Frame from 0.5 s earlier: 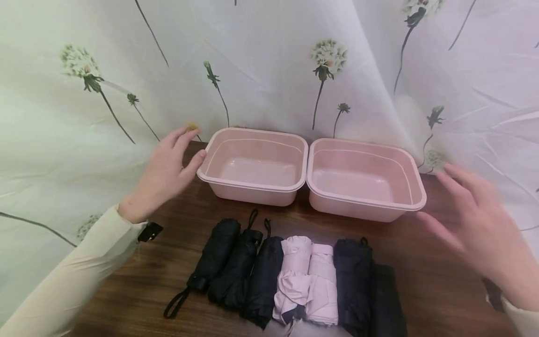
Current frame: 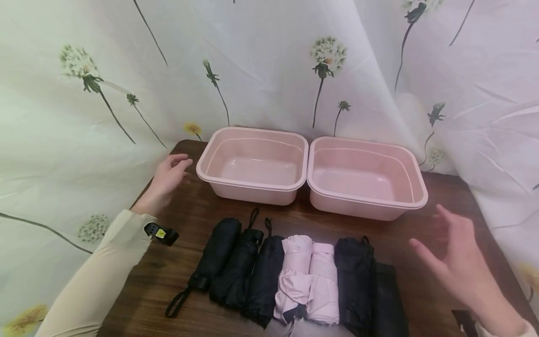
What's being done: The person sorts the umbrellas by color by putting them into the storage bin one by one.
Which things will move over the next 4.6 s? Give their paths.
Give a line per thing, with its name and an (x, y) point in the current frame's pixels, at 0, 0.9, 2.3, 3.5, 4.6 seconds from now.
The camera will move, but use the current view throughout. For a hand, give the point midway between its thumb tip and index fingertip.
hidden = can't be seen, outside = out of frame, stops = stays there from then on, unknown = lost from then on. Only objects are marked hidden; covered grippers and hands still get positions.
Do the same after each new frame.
small black folded umbrella: (389, 299) (389, 299) (386, 296) (397, 292) (386, 250)
left hand: (178, 156) (189, 165) stops
right hand: (412, 222) (375, 284) (377, 291) (385, 286) (378, 235)

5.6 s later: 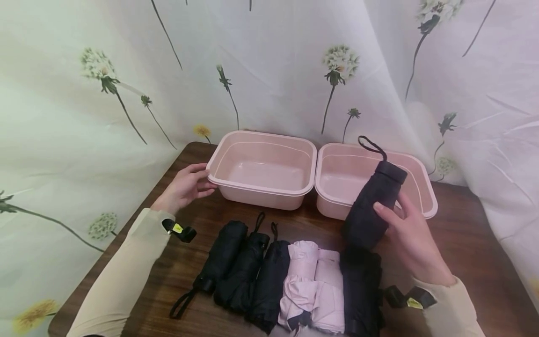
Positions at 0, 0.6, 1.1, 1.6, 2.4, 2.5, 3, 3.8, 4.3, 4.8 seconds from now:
small black folded umbrella: (374, 205) (343, 182) (323, 174) (311, 166) (301, 158) (300, 158) (294, 161) (275, 174) stops
right hand: (367, 192) (338, 173) (314, 169) (304, 165) (296, 159) (296, 158) (292, 159) (332, 155) (363, 173) (374, 217)

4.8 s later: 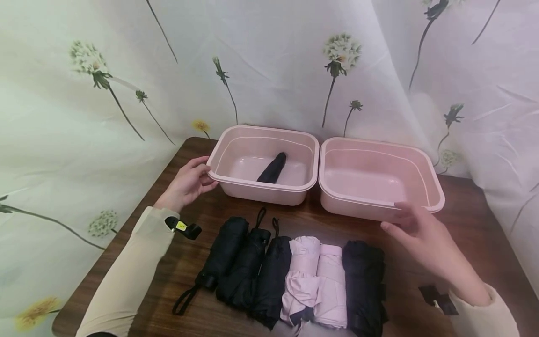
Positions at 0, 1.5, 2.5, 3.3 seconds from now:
right hand: (376, 214) (355, 261) (354, 262) (357, 258)

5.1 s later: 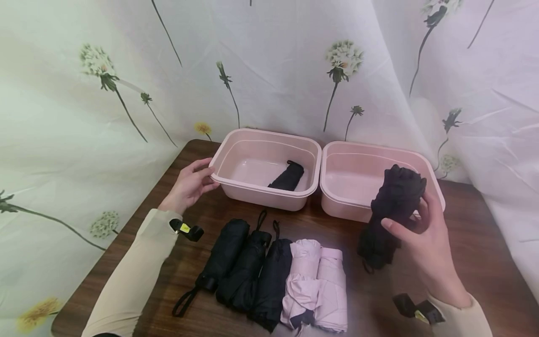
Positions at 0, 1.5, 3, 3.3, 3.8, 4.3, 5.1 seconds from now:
black folded umbrella: (390, 217) (357, 160) (293, 158) (291, 158) (287, 157) (256, 170) (256, 170)
right hand: (385, 200) (355, 151) (293, 146) (290, 145) (285, 144) (281, 156) (309, 154)

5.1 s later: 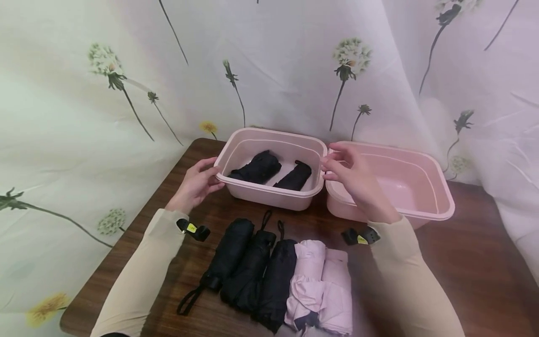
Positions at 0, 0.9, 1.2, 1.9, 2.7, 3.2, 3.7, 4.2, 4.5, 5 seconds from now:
pink folded umbrella: (336, 291) (336, 291) (336, 291) (336, 291) (339, 289) (341, 290) (341, 290) (343, 289) (345, 287) (348, 275)
right hand: (314, 154) (354, 179) (343, 214) (328, 259) (326, 264) (324, 272) (325, 272) (326, 270) (328, 267) (332, 257)

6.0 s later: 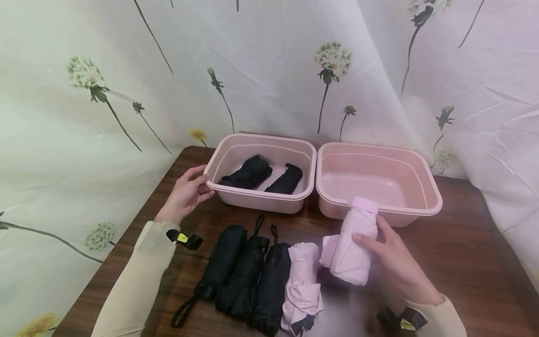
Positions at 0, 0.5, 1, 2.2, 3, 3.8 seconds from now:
pink folded umbrella: (355, 242) (362, 225) (368, 209) (379, 177) (364, 173) (356, 172)
right hand: (346, 224) (355, 213) (360, 201) (373, 177) (360, 171) (353, 167)

